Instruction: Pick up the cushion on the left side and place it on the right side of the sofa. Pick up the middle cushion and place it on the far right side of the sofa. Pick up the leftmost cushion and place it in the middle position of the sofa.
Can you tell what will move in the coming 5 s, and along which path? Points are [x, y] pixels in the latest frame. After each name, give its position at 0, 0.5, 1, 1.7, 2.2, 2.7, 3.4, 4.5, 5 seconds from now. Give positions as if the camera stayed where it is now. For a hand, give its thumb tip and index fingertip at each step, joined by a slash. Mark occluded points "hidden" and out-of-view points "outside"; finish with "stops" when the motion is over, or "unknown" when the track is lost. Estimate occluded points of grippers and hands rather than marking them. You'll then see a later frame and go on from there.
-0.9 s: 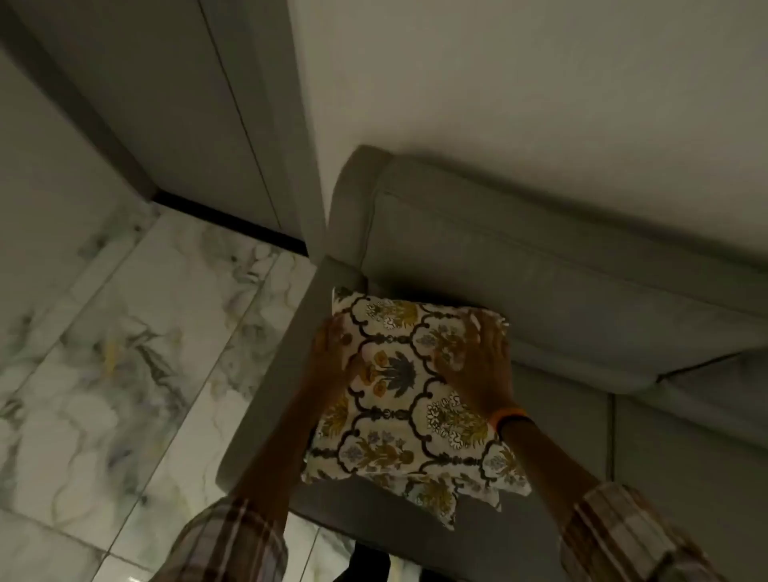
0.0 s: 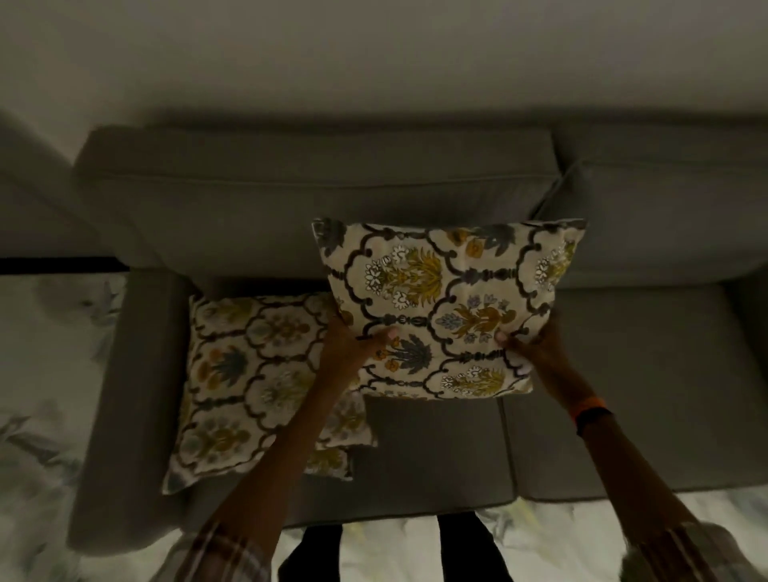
floral patterned cushion: [444, 307] [504, 294] [508, 298] [500, 298] stops
floral patterned cushion: [258, 382] [258, 382] [258, 382] [281, 375] [357, 361] [589, 353] [724, 287] [683, 306] [683, 306]
floral patterned cushion: [328, 462] [328, 462] [328, 462] [328, 462] [328, 462] [328, 462] [328, 462] [328, 462] [278, 396]
left hand: [394, 337]/[365, 293] [469, 322]/[453, 296] [469, 324]/[419, 307] [227, 365]/[192, 366] [331, 423]/[280, 378] [600, 402]/[548, 365] [730, 317]/[688, 306] [476, 399]/[460, 366] [229, 396]/[196, 384]
right hand: [493, 336]/[522, 300] [533, 318]/[546, 284] [516, 338]/[550, 328] [291, 361]/[313, 354] [411, 405]/[416, 362] [663, 391]/[664, 354] outside [487, 390]/[503, 370] [300, 399]/[340, 374]

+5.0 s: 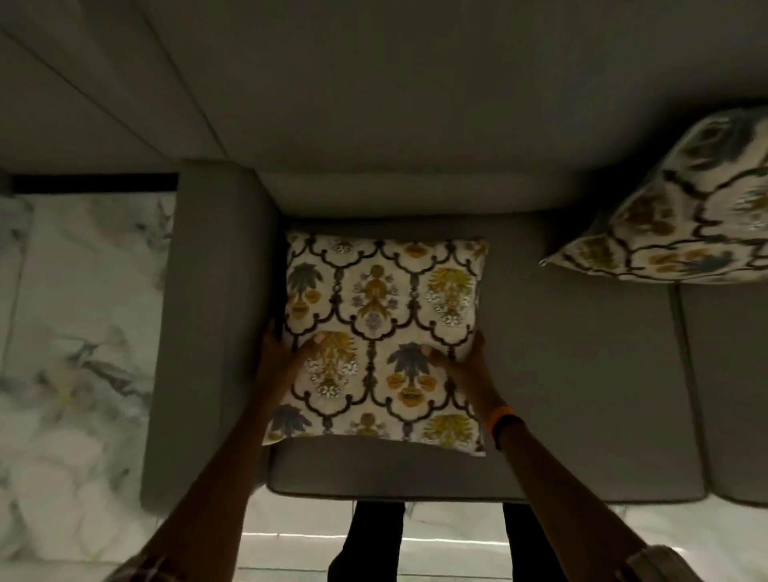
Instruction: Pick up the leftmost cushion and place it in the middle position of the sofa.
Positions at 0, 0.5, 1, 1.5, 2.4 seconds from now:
floral patterned cushion: [378, 340] [364, 216] [356, 209] [324, 219] [324, 219]
left hand: [328, 337]/[279, 319] [317, 291]/[262, 241] [325, 264]/[281, 227] [552, 358]/[507, 308] [750, 250]/[654, 210]
right hand: [422, 346]/[470, 315] [414, 291]/[463, 242] [408, 269]/[464, 222] [581, 341]/[630, 301] outside

